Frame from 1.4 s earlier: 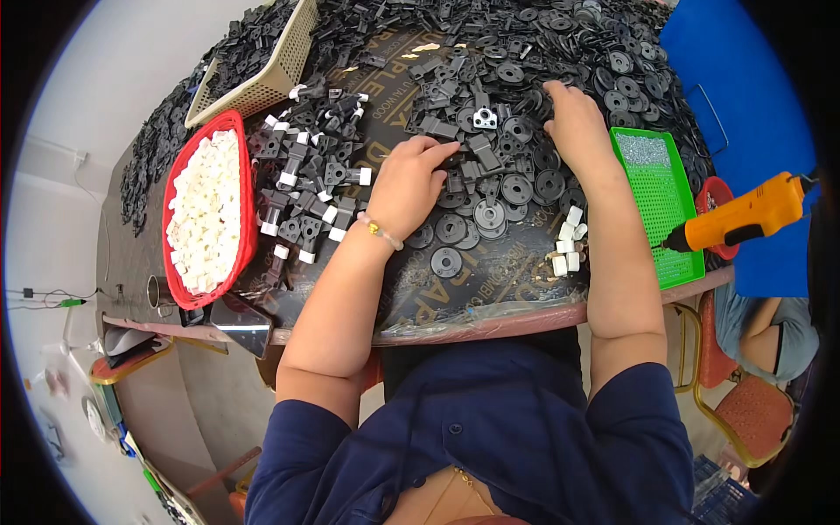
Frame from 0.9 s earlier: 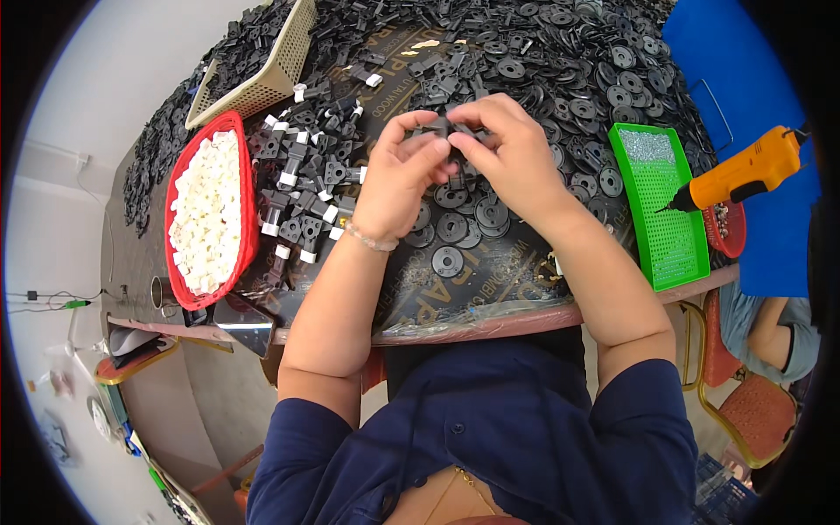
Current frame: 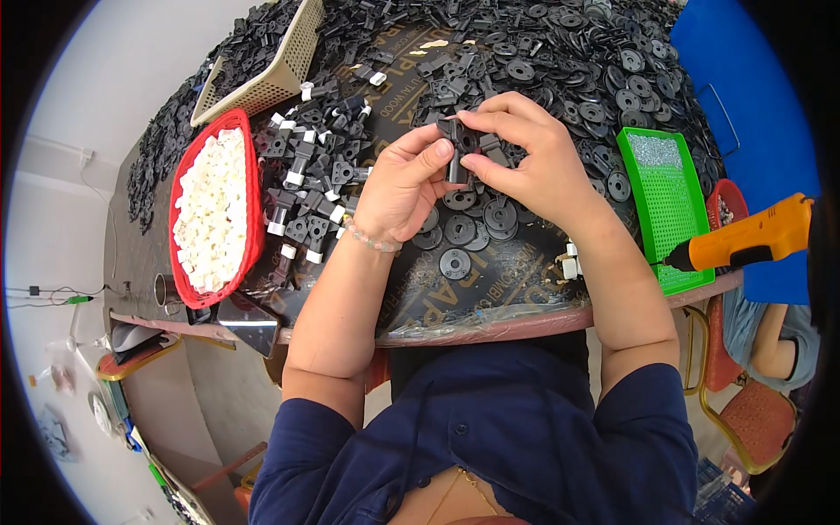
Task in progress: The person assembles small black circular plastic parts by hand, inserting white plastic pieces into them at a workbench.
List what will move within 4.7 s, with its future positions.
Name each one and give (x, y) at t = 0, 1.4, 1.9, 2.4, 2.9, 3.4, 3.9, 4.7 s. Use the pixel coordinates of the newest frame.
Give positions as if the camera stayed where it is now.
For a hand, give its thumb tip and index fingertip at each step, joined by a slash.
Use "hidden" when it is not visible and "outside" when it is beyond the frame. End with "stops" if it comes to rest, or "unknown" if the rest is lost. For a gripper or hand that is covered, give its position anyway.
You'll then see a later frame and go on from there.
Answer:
black plastic housing half: (449, 144) (409, 125) (416, 124) (412, 127) (458, 127) (291, 110) hidden hidden
black plastic housing half: (467, 142) (404, 124) (409, 125) (407, 129) (464, 127) hidden hidden hidden
white plastic cap: hidden (502, 132) (459, 134) (460, 140) (470, 162) (313, 111) hidden hidden
black plastic housing half: hidden hidden hidden hidden hidden (445, 122) (445, 122) (426, 130)
black plastic housing half: hidden hidden hidden hidden hidden (496, 111) (487, 124) (475, 137)
left hand: (442, 140)/(456, 125) (428, 139)/(427, 116) (433, 135)/(405, 104) (439, 140)/(400, 108) (445, 145)/(459, 115) (297, 117)/(323, 102) (480, 173)/(478, 139) (415, 128)/(421, 110)
right hand: (478, 160)/(469, 119) (509, 149)/(498, 132) (459, 141)/(453, 124) (456, 146)/(455, 135) (457, 189)/(442, 110) (512, 103)/(518, 79) (495, 144)/(490, 117) (473, 151)/(467, 126)

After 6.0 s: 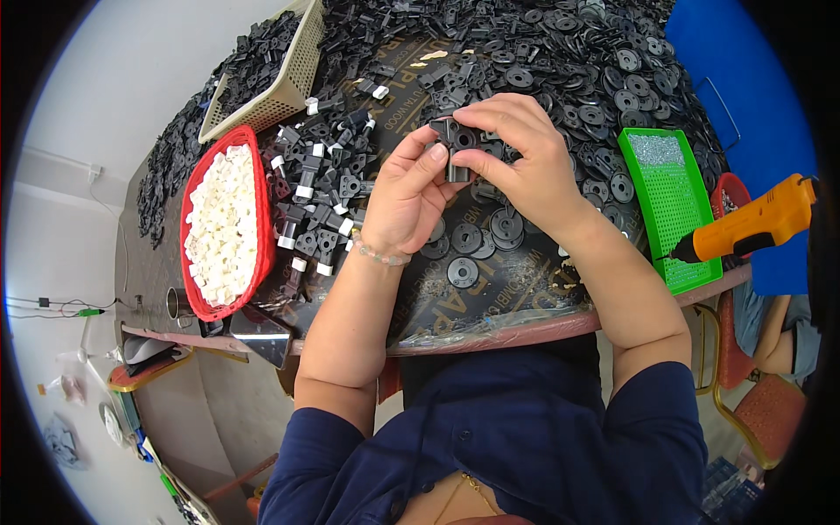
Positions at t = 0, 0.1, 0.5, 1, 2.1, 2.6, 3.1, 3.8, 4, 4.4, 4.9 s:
black plastic housing half: (446, 144) (446, 148) (469, 140) (428, 130) (429, 138) (469, 144) hidden hidden hidden hidden hidden
black plastic housing half: (462, 144) (461, 148) (477, 140) (426, 126) (424, 138) (474, 142) hidden hidden hidden hidden hidden
white plastic cap: hidden hidden hidden hidden (465, 154) (463, 179) hidden hidden hidden hidden hidden
black plastic housing half: hidden hidden hidden hidden hidden (446, 134) (446, 134) (453, 149) (445, 143) (445, 137) (458, 153)
black plastic housing half: hidden hidden hidden hidden hidden hidden hidden (541, 139) (543, 113) (490, 151) (487, 146)
left hand: (437, 146)/(446, 128) (435, 149)/(448, 133) (461, 170)/(458, 160) (437, 148)/(439, 141) (444, 151)/(427, 126) (449, 154)/(483, 171) (382, 129)/(394, 114) (460, 166)/(454, 152) (450, 156)/(451, 135) (431, 141)/(434, 123) (443, 153)/(446, 138)
right hand: (465, 160)/(463, 120) (464, 164)/(464, 122) (473, 149)/(469, 130) (552, 237)/(564, 207) (454, 174)/(456, 124) (460, 198)/(459, 127) (558, 128)/(560, 107) (559, 154)/(552, 131) (557, 133)/(550, 116) (497, 174)/(475, 150) (483, 165)/(481, 133)

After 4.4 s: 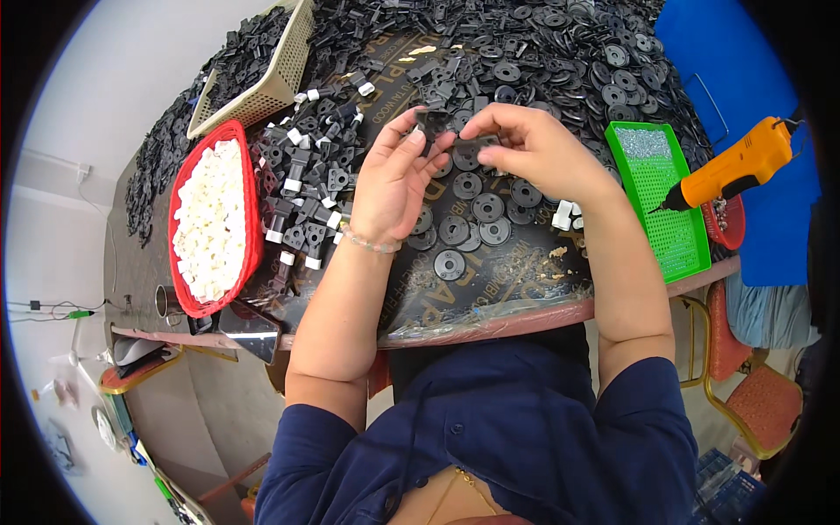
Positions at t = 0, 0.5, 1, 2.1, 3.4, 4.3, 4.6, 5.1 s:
black plastic housing half: (432, 127) (445, 143) (450, 144) (462, 143) (394, 126) hidden hidden hidden
black plastic housing half: (476, 142) (473, 137) (459, 140) (470, 143) (391, 126) hidden hidden hidden
white plastic cap: hidden hidden hidden hidden (439, 138) (394, 127) hidden hidden
left hand: (418, 133)/(420, 115) (430, 144)/(433, 130) (438, 148)/(443, 130) (457, 163)/(455, 152) (419, 135)/(425, 133) (374, 124)/(404, 121) (354, 121)/(378, 107) (435, 155)/(427, 118)
right hand: (484, 164)/(462, 141) (470, 155)/(468, 124) (465, 157)/(454, 103) (485, 146)/(485, 132) (439, 142)/(439, 125) (458, 140)/(465, 81) (558, 115)/(567, 103) (530, 108)/(514, 78)

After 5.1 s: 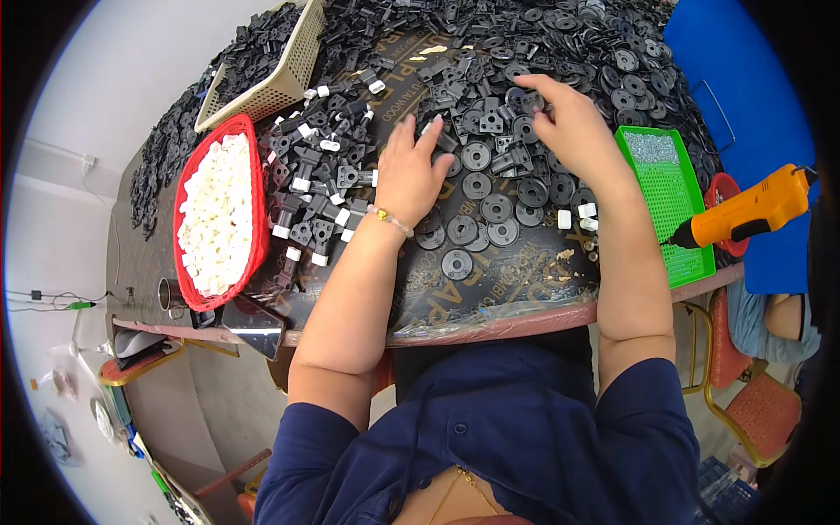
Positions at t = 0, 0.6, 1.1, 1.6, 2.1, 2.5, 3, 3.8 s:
black plastic housing half: (445, 142) (453, 129) (457, 146) (442, 138) (461, 139) (479, 142) (435, 109) (435, 125)
black plastic housing half: (533, 104) (475, 130) (473, 149) (484, 115) (473, 126) (485, 139) (432, 102) (428, 120)
white plastic cap: hidden hidden hidden hidden hidden (565, 218) (564, 217) (525, 188)
left hand: (445, 155)/(438, 118) (455, 153)/(449, 105) (447, 150)/(453, 125) (434, 136)/(437, 116) (447, 145)/(456, 118) (470, 165)/(469, 146) (432, 136)/(433, 117) (425, 134)/(425, 108)
right hand: (541, 111)/(526, 80) (474, 150)/(459, 117) (478, 154)/(456, 127) (477, 135)/(475, 99) (470, 145)/(472, 103) (491, 133)/(493, 131) (564, 222)/(574, 211) (528, 204)/(526, 185)

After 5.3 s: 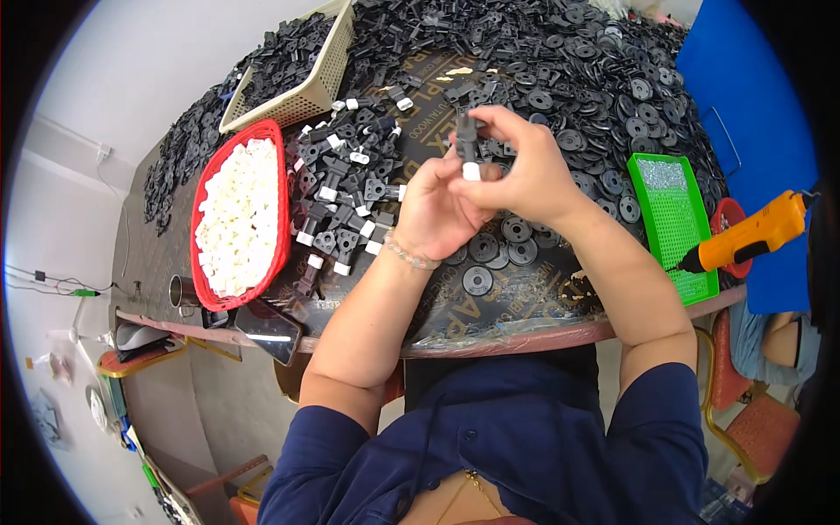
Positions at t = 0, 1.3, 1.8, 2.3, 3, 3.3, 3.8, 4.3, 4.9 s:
black plastic housing half: hidden (418, 136) (401, 140) (453, 139) (488, 167) (495, 172) (512, 185) (457, 139) (442, 146)
black plastic housing half: hidden hidden hidden (525, 141) (517, 155) (511, 170) (520, 179) (454, 133) (435, 144)
left hand: (453, 157)/(482, 141) (397, 135)/(409, 135) (379, 137)/(396, 132) (468, 159)/(451, 115) (478, 170)/(479, 153) (483, 177)/(493, 159) (514, 207)/(509, 188) (458, 157)/(456, 148) (453, 153)/(454, 136)
right hand: (458, 187)/(465, 119) (484, 117)/(469, 106) (524, 116)/(518, 99) (514, 159)/(511, 147) (518, 171)/(520, 138) (508, 182)/(515, 151) (519, 187)/(518, 169) (584, 229)/(607, 208) (485, 166)/(487, 149)

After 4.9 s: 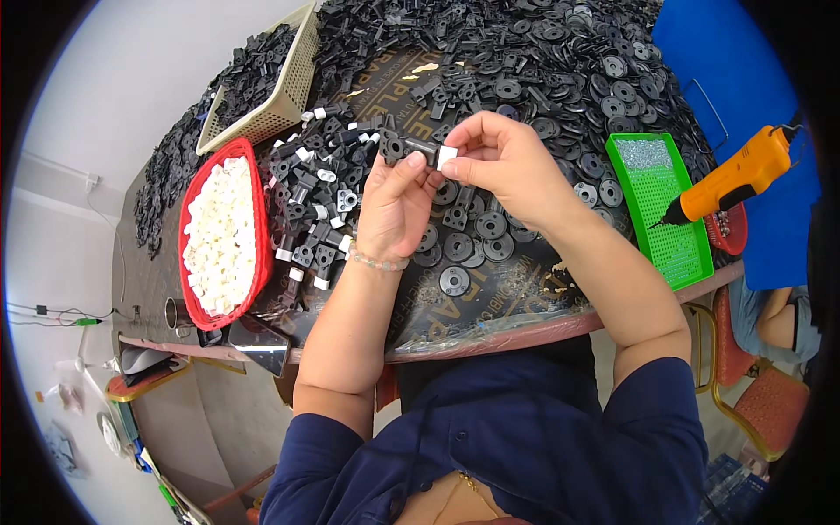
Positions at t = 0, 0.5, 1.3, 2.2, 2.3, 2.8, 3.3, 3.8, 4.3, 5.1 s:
black plastic housing half: (406, 148) (429, 148) hidden hidden hidden hidden hidden hidden hidden hidden
black plastic housing half: (398, 147) (423, 145) hidden hidden hidden hidden hidden hidden hidden hidden
white plastic cap: (448, 157) (451, 180) hidden hidden hidden hidden hidden hidden hidden hidden
black plastic housing half: hidden hidden (417, 155) (393, 144) (416, 143) (456, 172) (469, 159) (416, 134) (403, 142) (386, 139)
black plastic housing half: hidden hidden (434, 180) (433, 183) (457, 149) (468, 172) (475, 155) (409, 128) (395, 141) (391, 137)
white plastic cap: hidden hidden hidden hidden hidden hidden hidden (576, 231) (444, 146) (391, 171)
left hand: (416, 154)/(418, 136) (434, 168)/(432, 138) (313, 146)/(336, 132) (389, 144)/(384, 128) (414, 150)/(406, 125) (456, 167)/(465, 141) (466, 184)/(467, 170) (419, 155)/(414, 141) (415, 152)/(395, 130) (405, 144)/(440, 133)
right hand: (449, 164)/(451, 147) (443, 196)/(447, 128) (506, 171)/(511, 147) (457, 198)/(437, 167) (462, 177)/(455, 135) (465, 178)/(472, 148) (476, 161)/(481, 155) (580, 234)/(582, 220) (442, 154)/(443, 137) (377, 196)/(367, 121)

